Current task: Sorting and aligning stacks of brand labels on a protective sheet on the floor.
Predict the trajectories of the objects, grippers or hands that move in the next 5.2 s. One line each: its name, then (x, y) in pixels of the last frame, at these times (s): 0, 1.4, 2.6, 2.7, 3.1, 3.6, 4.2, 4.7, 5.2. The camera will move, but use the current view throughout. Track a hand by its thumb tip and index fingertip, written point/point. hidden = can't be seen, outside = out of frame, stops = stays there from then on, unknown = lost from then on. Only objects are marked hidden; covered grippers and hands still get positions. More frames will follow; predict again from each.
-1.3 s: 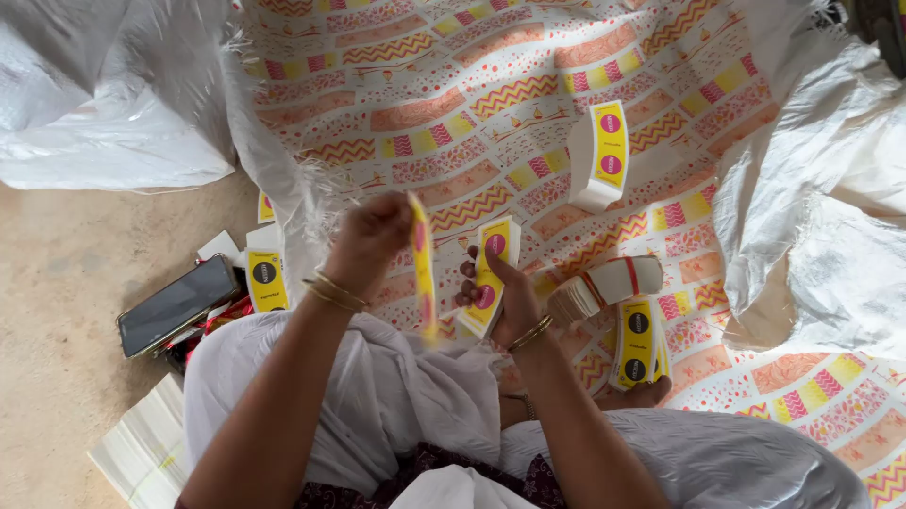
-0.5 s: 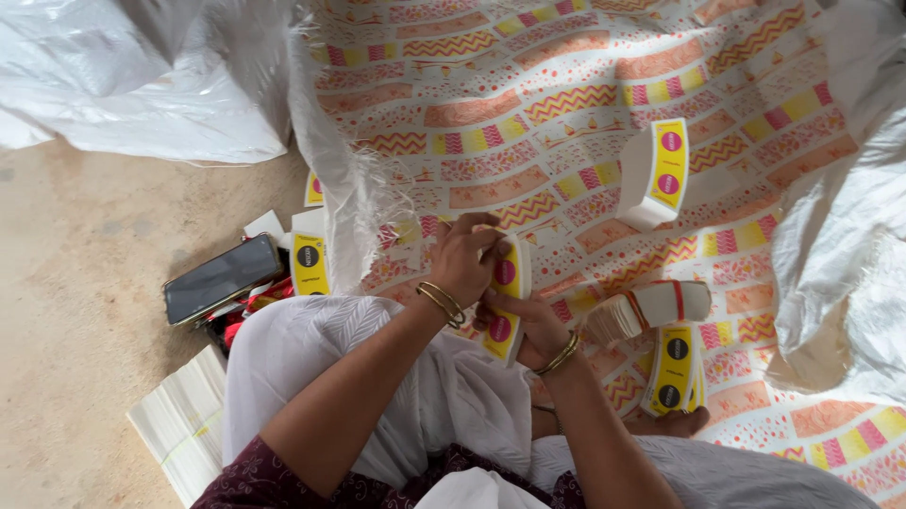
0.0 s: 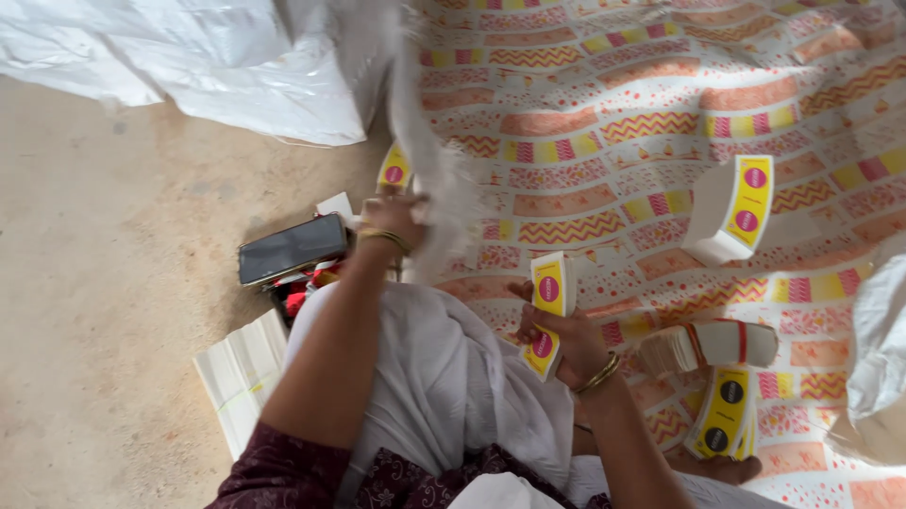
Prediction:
stack of yellow labels with pink logos: (548, 315) (501, 291) (500, 289) (500, 288) (500, 287) (510, 284) (548, 381) (561, 504) outside
single yellow label with pink logos: (395, 170) (395, 170) (395, 170) (395, 170) (417, 149) (438, 138) outside outside hidden
left hand: (427, 229)/(425, 199) (367, 200)/(350, 145) (396, 183)/(369, 169) (405, 181)/(375, 154) (405, 176)/(380, 145) (363, 165)/(376, 159) (532, 398)/(534, 371) (551, 455)/(567, 398) (543, 477)/(549, 440)
right hand: (529, 311)/(526, 291) (486, 283)/(469, 260) (485, 280)/(470, 257) (486, 280)/(471, 258) (485, 279)/(470, 254) (500, 275)/(497, 267) (579, 379)/(510, 378) (540, 488)/(534, 472) outside/(535, 488)

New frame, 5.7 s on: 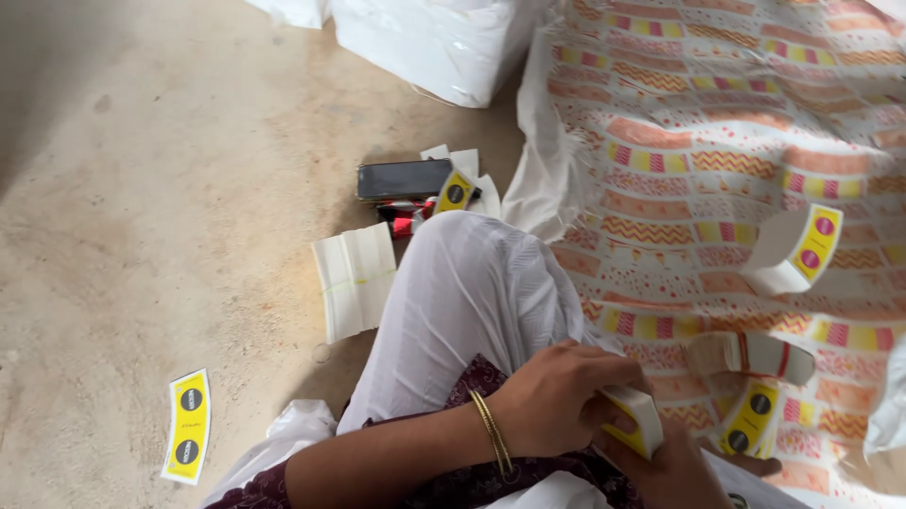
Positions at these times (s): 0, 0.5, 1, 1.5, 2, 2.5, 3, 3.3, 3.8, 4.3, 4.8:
stack of yellow labels with pink logos: (633, 421) (613, 421) (632, 391) (621, 390) (632, 391) (617, 383) (622, 379) (623, 375) (622, 373) stops
single yellow label with black logos: (187, 426) (187, 426) (187, 426) (187, 426) (187, 426) (187, 426) (218, 397) (211, 391) (211, 392) (213, 389) (230, 378)
left hand: (600, 414)/(640, 390) (585, 435)/(605, 405) (313, 331)/(289, 300) (254, 409)/(232, 352) (238, 416)/(261, 344) (243, 423)/(266, 352) (266, 411)/(246, 348) (275, 414)/(247, 355) (253, 409)/(250, 350) (259, 411)/(230, 359) (248, 393)/(225, 350)
right hand: (602, 441)/(601, 412) (597, 448)/(585, 408) (606, 412)/(597, 385) (596, 410)/(589, 387) (604, 411)/(597, 386) (592, 403)/(586, 382) (596, 400)/(589, 376) (597, 396)/(590, 373) (596, 392)/(589, 370) stops

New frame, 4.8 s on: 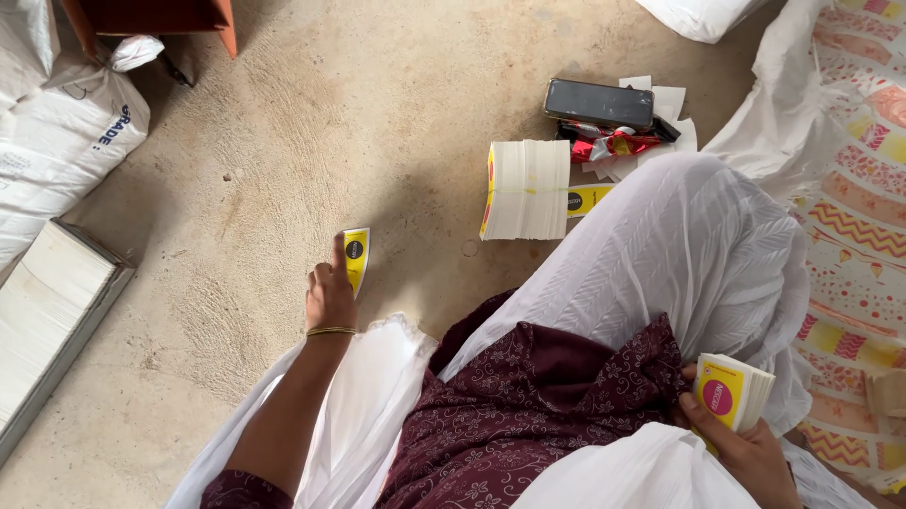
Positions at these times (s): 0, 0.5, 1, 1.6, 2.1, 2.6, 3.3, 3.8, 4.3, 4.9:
stack of yellow labels with pink logos: (731, 394) (725, 391) (719, 392) (761, 422) (835, 490) (806, 488) hidden hidden hidden outside
single yellow label with black logos: (354, 263) (351, 260) (349, 271) outside outside hidden hidden hidden hidden hidden
left hand: (342, 281)/(335, 235) (340, 297)/(378, 226) (340, 299)/(376, 237) (612, 334)/(632, 330) (836, 480)/outside (815, 503)/(834, 496) unknown
right hand: (690, 402)/(688, 378) (689, 400)/(682, 373) (682, 399)/(677, 373) (804, 390)/(739, 365) (801, 492)/(764, 448) outside outside outside outside outside

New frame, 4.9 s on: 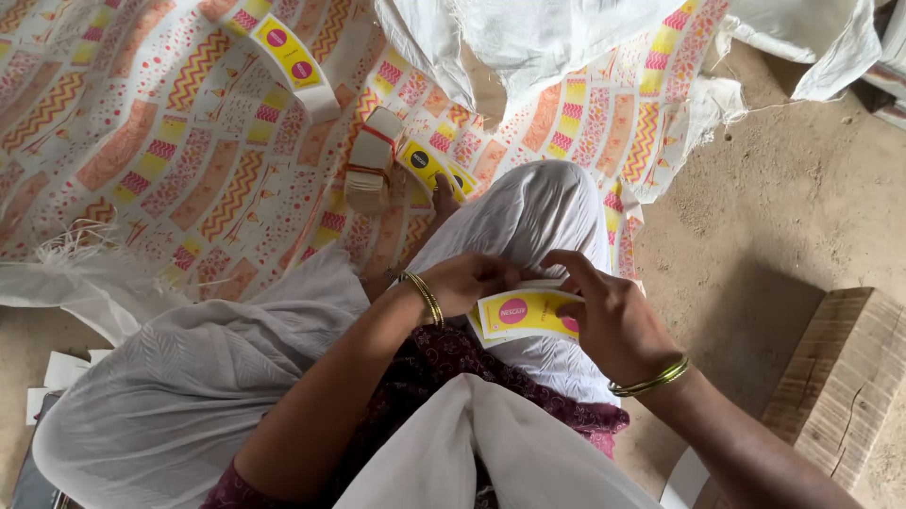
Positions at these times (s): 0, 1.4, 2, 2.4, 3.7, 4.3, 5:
stack of yellow labels with pink logos: (531, 304) (531, 290) (534, 292) (541, 298) (511, 319) (536, 304) (532, 243)
single label with blank white back: (684, 481) (684, 481) (702, 432) (696, 338) (500, 329) hidden hidden
left hand: (520, 284)/(535, 281) (517, 302)/(504, 273) (520, 305)/(508, 274) (518, 305)/(504, 272) (484, 374)/(507, 277) (499, 316)/(512, 288) (487, 270)/(480, 235)
right hand: (559, 307)/(551, 258) (675, 461)/(704, 368) (679, 453)/(693, 406) (681, 350)/(700, 331) (538, 317)/(545, 311) (549, 319)/(546, 284) (553, 270)/(569, 232)

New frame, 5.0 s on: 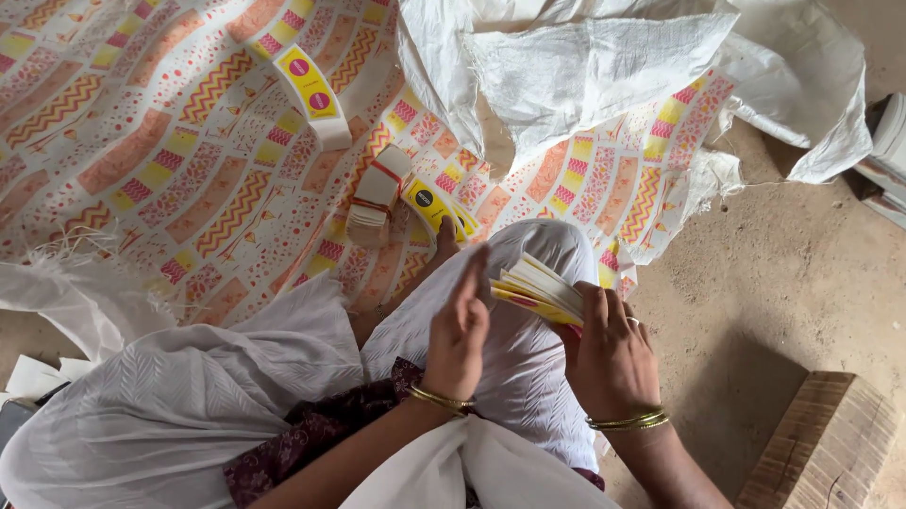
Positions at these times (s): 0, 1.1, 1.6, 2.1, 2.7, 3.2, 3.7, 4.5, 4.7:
stack of yellow labels with pink logos: (544, 294) (602, 308) (592, 301) (579, 295) (565, 289) (555, 298) (582, 316) (387, 363) (514, 283)
left hand: (497, 313)/(493, 276) (577, 302)/(586, 266) (564, 296)/(571, 282) (559, 293)/(563, 274) (549, 316)/(536, 244) (531, 296)/(545, 271) (524, 297)/(536, 283) (347, 330)/(344, 306) (404, 239)/(406, 215)
right hand: (561, 324)/(582, 289) (696, 321)/(645, 278) (599, 315)/(611, 286) (563, 308)/(596, 254) (551, 304)/(583, 281) (560, 313)/(584, 286) (636, 308)/(643, 284) (377, 381)/(381, 383) (495, 312)/(474, 281)

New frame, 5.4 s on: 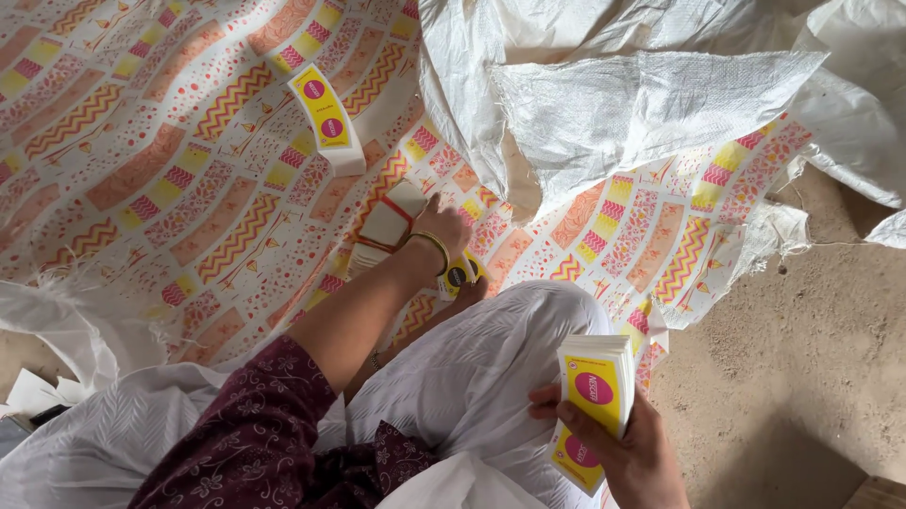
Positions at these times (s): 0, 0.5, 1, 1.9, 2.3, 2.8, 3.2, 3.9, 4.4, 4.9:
stack of yellow labels with pink logos: (592, 410) (618, 422) (530, 439) (513, 418) (511, 433) (564, 449) (569, 451) (545, 425) (521, 395) (519, 408)
stack of yellow labels with black logos: (459, 269) (531, 266) (552, 399) (508, 403) (509, 423) (573, 448) (577, 450) (547, 424) (523, 387) (517, 401)
left hand: (457, 240)/(458, 234) (504, 267)/(517, 232) (538, 384)/(544, 367) (423, 415)/(418, 325) (440, 441)/(469, 350) (554, 456)/(552, 381) (555, 470)/(569, 395) (527, 421)/(526, 393) (499, 402)/(513, 346) (483, 454)/(475, 350)
right hand: (566, 410)/(563, 386) (609, 445)/(628, 402) (520, 458)/(561, 372) (522, 447)/(553, 399) (520, 440)/(545, 396) (565, 503)/(605, 424) (678, 489)/(627, 414) (532, 437)/(560, 390) (515, 416)/(555, 372) (514, 418)/(556, 390)

